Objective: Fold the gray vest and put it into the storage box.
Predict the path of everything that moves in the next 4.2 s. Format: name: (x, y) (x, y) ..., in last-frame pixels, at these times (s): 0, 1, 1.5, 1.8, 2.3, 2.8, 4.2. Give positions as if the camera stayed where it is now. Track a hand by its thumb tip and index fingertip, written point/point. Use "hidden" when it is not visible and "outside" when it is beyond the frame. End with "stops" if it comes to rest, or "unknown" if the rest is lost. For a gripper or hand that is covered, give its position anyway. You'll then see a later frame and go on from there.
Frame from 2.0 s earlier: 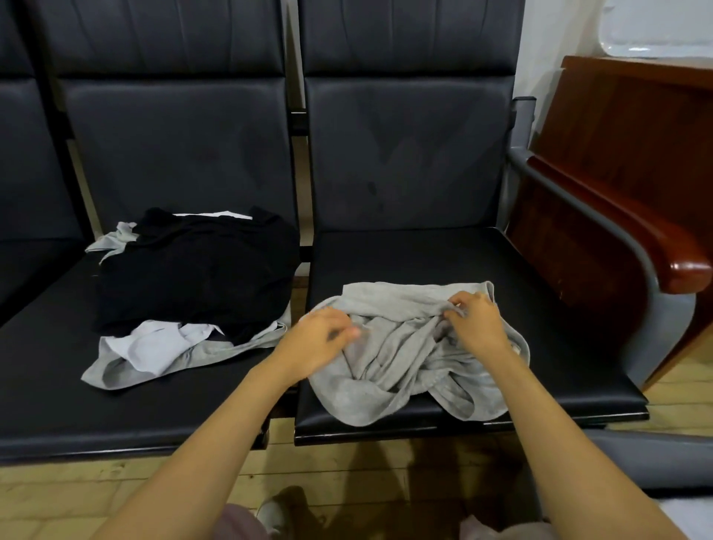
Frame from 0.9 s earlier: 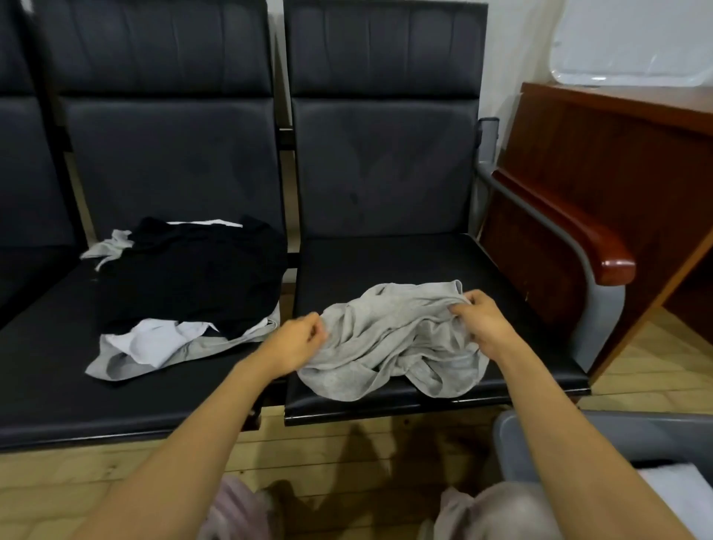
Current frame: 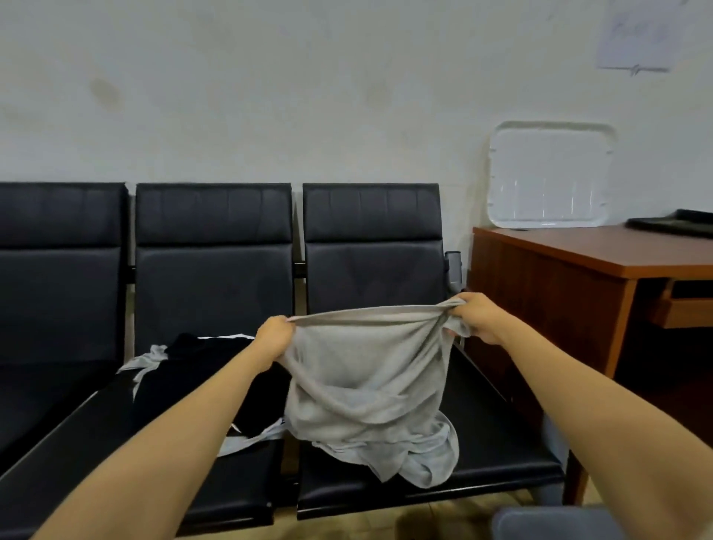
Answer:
gray vest: (370, 384) (373, 410) (386, 407) (384, 405) (387, 400) (388, 396) (371, 398)
left hand: (290, 326)/(298, 336) (307, 355)/(318, 359) (358, 364)/(338, 350) (361, 436)/(349, 427) (388, 437)/(363, 436) (349, 391)/(352, 403) (317, 401)/(316, 387)
right hand: (452, 314)/(441, 313) (431, 339)/(431, 346) (402, 361)/(413, 353) (409, 414)/(420, 407) (449, 428)/(469, 426) (440, 398)/(439, 397) (417, 429)/(432, 438)

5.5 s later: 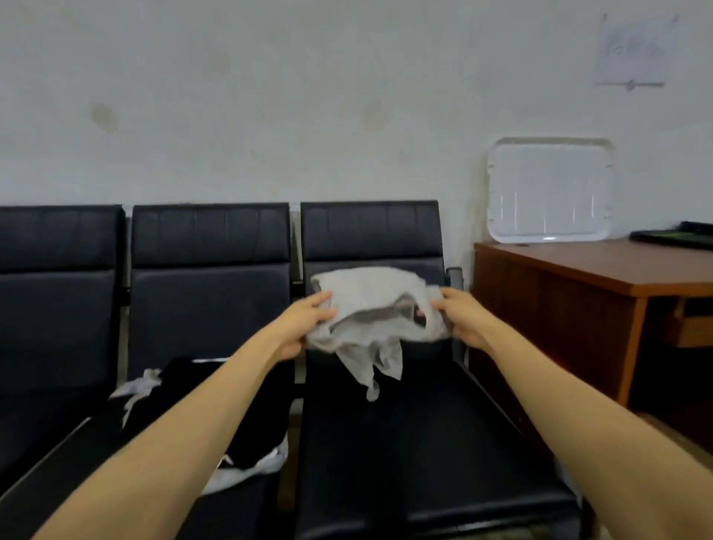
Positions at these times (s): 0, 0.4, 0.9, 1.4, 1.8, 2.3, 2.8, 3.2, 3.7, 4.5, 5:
gray vest: (373, 312) (373, 458) (366, 454) (369, 445) (368, 458) (376, 458) (373, 458) (366, 455) (376, 457) (388, 466) (389, 393)
left hand: (334, 311)/(331, 290) (345, 475)/(342, 450) (350, 489)/(354, 482) (365, 457)/(369, 456) (379, 452)/(368, 447) (378, 475)/(370, 450) (367, 506)/(369, 469) (303, 469)/(296, 483) (315, 445)/(315, 452) (317, 439)/(327, 426) (287, 328)/(275, 314)
right hand: (429, 308)/(423, 293) (448, 452)/(427, 432) (432, 470)/(432, 465) (417, 427)/(420, 428) (400, 446)/(396, 432) (453, 407)/(441, 404) (453, 428)/(446, 422) (381, 452)/(388, 430) (399, 445)/(417, 417) (469, 425)/(473, 431) (476, 327)/(472, 326)

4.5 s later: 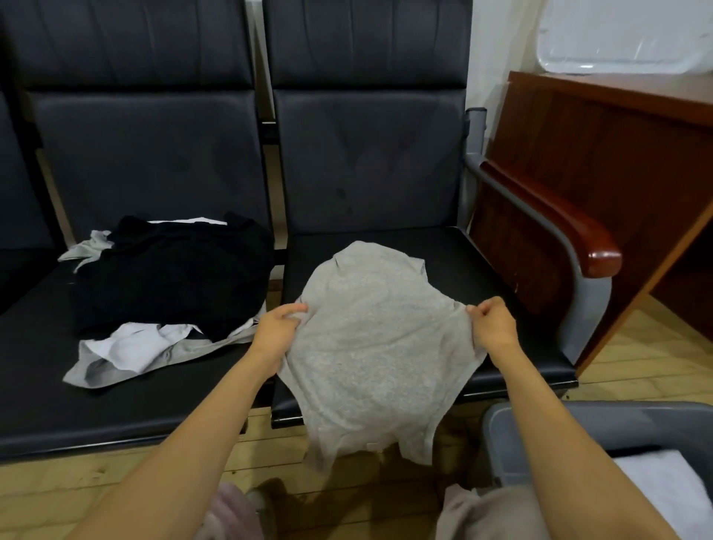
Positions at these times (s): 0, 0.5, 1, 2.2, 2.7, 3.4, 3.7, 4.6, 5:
gray vest: (377, 345) (385, 272) (389, 264) (387, 281) (380, 311) (375, 346) (374, 348) (373, 349) (401, 292)
left hand: (295, 317)/(308, 303) (233, 178)/(217, 157) (201, 162)/(184, 136) (227, 129)/(208, 98) (269, 182)/(251, 155) (292, 357)/(279, 344) (295, 349)/(291, 349) (280, 297)/(280, 274) (246, 163)/(245, 134)
right hand: (473, 305)/(477, 311) (526, 183)/(517, 181) (568, 158)/(550, 154) (540, 121)/(526, 120) (505, 194)/(488, 159) (477, 345)/(480, 345) (465, 347)/(479, 353) (499, 281)/(468, 280) (560, 157)/(545, 125)

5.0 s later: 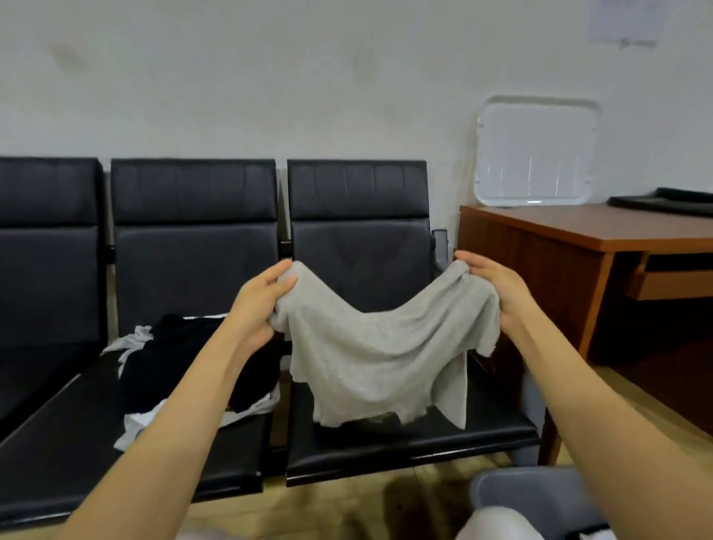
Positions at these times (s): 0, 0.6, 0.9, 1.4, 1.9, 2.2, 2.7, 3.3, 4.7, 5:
gray vest: (384, 351) (381, 373) (372, 415) (373, 423) (375, 408) (378, 404) (381, 416) (374, 415) (372, 406) (371, 407)
left hand: (294, 277)/(291, 260) (303, 298)/(297, 273) (308, 401)/(301, 387) (314, 360)/(298, 357) (317, 330)/(315, 323) (316, 312)/(319, 300) (344, 372)/(341, 359) (344, 373)/(330, 359) (349, 351)/(336, 342) (344, 373)/(325, 360)
right hand: (466, 270)/(454, 254) (460, 286)/(453, 270) (451, 394)/(443, 386) (426, 366)/(441, 352) (424, 330)/(421, 328) (435, 308)/(425, 302) (409, 366)/(405, 361) (404, 353)/(417, 345) (393, 348)/(392, 334) (387, 369)/(400, 357)

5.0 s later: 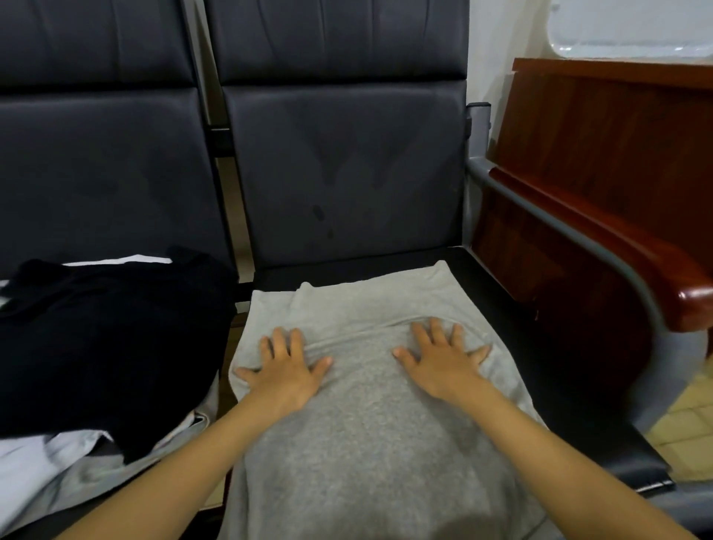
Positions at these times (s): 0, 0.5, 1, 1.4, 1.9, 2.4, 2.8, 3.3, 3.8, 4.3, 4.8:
gray vest: (373, 406) (377, 389) (386, 385) (367, 374) (368, 344) (369, 355) (372, 423) outside (370, 376) (369, 385) (378, 409)
left hand: (327, 353)/(296, 327) (318, 320)/(329, 286) (345, 378)/(328, 335) (340, 359)/(335, 356) (340, 368)/(334, 350) (297, 457)/(298, 454) (266, 461)/(266, 469) (227, 410)/(245, 415) (289, 239)/(294, 240) (315, 302)/(308, 290) (358, 482)/(340, 417)
right hand: (398, 345)/(417, 318) (390, 290)/(403, 277) (407, 347)/(406, 323) (393, 351)/(395, 340) (402, 341)/(398, 327) (462, 473)/(439, 429) (512, 450)/(510, 451) (584, 399)/(553, 399) (409, 240)/(406, 245) (410, 289)/(413, 273) (435, 428)/(433, 386)

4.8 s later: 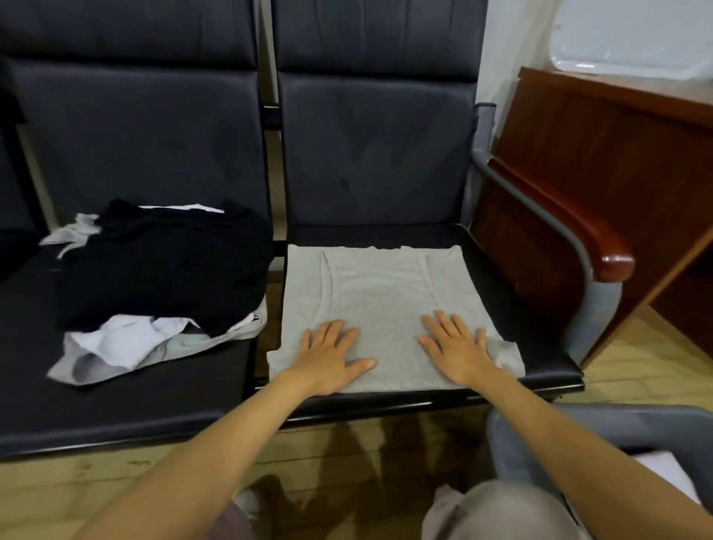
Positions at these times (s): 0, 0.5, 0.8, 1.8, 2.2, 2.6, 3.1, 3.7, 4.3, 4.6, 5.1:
gray vest: (384, 320) (384, 320) (387, 320) (392, 319) (383, 315) (396, 319) (403, 321) (395, 314) (376, 316) (378, 316) (381, 323)
left hand: (369, 358)/(357, 325) (345, 362)/(341, 333) (347, 359)/(340, 330) (303, 362)/(286, 361) (285, 342)/(278, 335) (382, 358)/(369, 352) (469, 370)/(472, 353) (464, 341)/(463, 320) (395, 367)/(397, 355) (364, 400)/(377, 359) (343, 357)/(339, 358)
right hand: (423, 336)/(425, 313) (480, 340)/(490, 330) (488, 338)/(491, 330) (279, 277)/(280, 264) (277, 264)/(288, 245) (357, 263)/(361, 258) (447, 277)/(452, 262) (450, 256)/(447, 245) (385, 304)/(378, 298) (422, 396)/(412, 376) (433, 354)/(429, 355)

